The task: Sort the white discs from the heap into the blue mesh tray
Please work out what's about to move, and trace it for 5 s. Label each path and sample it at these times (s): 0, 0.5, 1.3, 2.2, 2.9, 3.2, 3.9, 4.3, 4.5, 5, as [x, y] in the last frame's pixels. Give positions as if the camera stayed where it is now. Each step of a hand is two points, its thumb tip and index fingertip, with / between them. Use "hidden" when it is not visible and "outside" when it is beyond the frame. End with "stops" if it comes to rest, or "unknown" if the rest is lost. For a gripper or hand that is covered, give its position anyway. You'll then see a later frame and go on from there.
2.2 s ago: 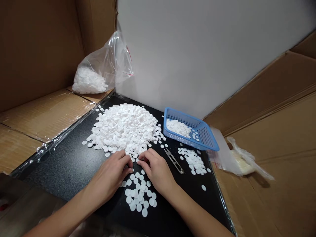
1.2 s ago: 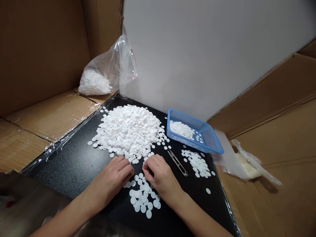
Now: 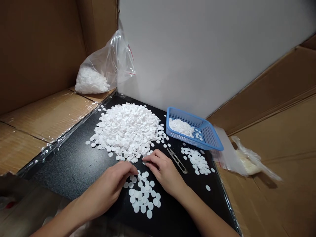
left hand: [128, 171]/[136, 177] [133, 161]/[135, 163] [128, 161]/[132, 164] [130, 166]/[130, 171] [123, 165]/[125, 173] [121, 162]/[126, 166] [113, 155]/[118, 159] [113, 156]/[116, 160] [109, 153]/[110, 157] [121, 170]/[128, 170]
right hand: [148, 162]/[141, 162] [143, 168]/[143, 170] [138, 163]/[139, 163] [145, 164]/[151, 167] [144, 164]/[147, 167] [139, 169]/[141, 172] [144, 169]/[142, 172] [155, 171]/[151, 164] [150, 213]/[149, 163] [146, 212]/[148, 159]

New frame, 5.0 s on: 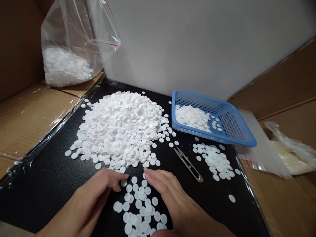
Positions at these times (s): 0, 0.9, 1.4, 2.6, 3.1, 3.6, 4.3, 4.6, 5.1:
left hand: [109, 193]/[117, 194] [123, 177]/[134, 168] [127, 176]/[131, 180] [127, 182]/[131, 178] [125, 177]/[125, 184] [118, 183]/[123, 188] [136, 181]/[139, 182] [139, 175]/[141, 184] [129, 171]/[135, 175]
right hand: outside/[145, 174] [141, 170]/[138, 175] [152, 172]/[150, 178] [154, 177]/[156, 183] [148, 181]/[150, 188] [133, 178]/[127, 178] [155, 186]/[155, 193] [149, 176]/[146, 177] [150, 177]/[144, 176]

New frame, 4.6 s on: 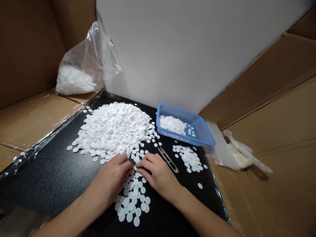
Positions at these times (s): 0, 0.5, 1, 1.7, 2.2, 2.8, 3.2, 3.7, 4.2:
left hand: [130, 166]/[131, 175] [123, 162]/[127, 167] [113, 168]/[122, 164] [118, 167]/[121, 170] [118, 166]/[120, 171] [112, 170]/[116, 180] [123, 201]/[125, 178] [136, 209]/[145, 176] [125, 160]/[129, 159]
right hand: [138, 168]/[136, 169] [139, 168]/[134, 168] [130, 173]/[126, 173] [143, 163]/[141, 164] [140, 166]/[141, 170] [143, 167]/[140, 172] [145, 167]/[135, 169] [144, 160]/[139, 161] [141, 164]/[138, 169]

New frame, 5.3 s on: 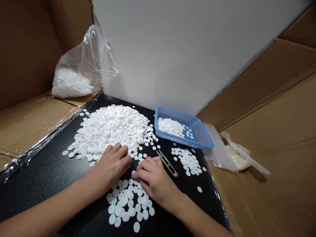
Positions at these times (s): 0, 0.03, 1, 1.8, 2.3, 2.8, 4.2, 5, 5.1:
metal thread snips: [167, 164] [167, 164] [167, 164] [167, 164] [167, 164] [167, 164] hidden [172, 153] [174, 152]
right hand: [138, 174]/[133, 178] [139, 175]/[133, 178] [152, 160]/[146, 163] [141, 165]/[137, 168] [144, 169]/[147, 175] [148, 178]/[150, 174] [152, 166]/[150, 168] [175, 154]/[164, 141] [176, 154]/[166, 138]

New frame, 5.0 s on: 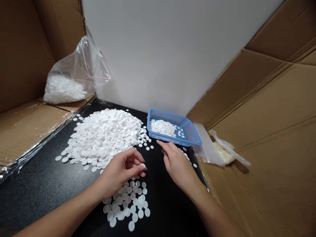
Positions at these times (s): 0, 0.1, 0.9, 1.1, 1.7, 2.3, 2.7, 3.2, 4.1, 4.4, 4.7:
metal thread snips: [163, 152] [165, 151] [147, 162] [147, 163] [146, 163] [156, 155] [155, 157] [154, 155] [152, 152] [142, 163] [140, 167]
white disc: [143, 166] [142, 163] [140, 160] [141, 161] [141, 163] [138, 185] hidden hidden hidden hidden hidden
left hand: [147, 166]/[143, 166] [148, 162]/[143, 160] [144, 157]/[141, 158] [144, 158]/[142, 160] [144, 160]/[143, 161] [137, 182]/[138, 188] [125, 181]/[129, 190] [131, 180]/[139, 171] [139, 161]/[140, 162] [140, 162]/[139, 162] [140, 162]/[138, 167]
right hand: [167, 154]/[157, 142] [168, 153]/[158, 139] [151, 162]/[141, 150] [150, 162]/[141, 152] [150, 164]/[141, 154] [158, 157]/[155, 154] [155, 159]/[155, 158] [143, 159]/[141, 161] [155, 154]/[148, 151] [146, 165]/[136, 153] [144, 167]/[136, 158]

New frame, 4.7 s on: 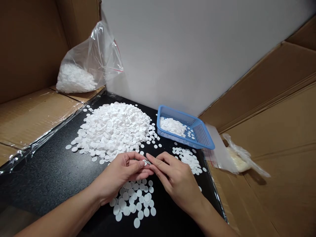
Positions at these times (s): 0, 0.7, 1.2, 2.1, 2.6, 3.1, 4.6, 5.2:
metal thread snips: [151, 164] [151, 164] [149, 161] [156, 153] [164, 155] [171, 164] hidden hidden
left hand: [150, 159]/[146, 163] [151, 160]/[148, 164] [150, 156]/[147, 157] [149, 159]/[146, 162] [132, 180]/[133, 191] [137, 184]/[142, 184] [132, 181]/[135, 182] [132, 181]/[135, 184]
right hand: [154, 164]/[144, 154] [154, 164]/[145, 156] [153, 164]/[145, 152] [159, 157]/[154, 149] [159, 154]/[160, 155] [144, 167]/[143, 170] [148, 153]/[143, 153] [157, 153]/[147, 154]

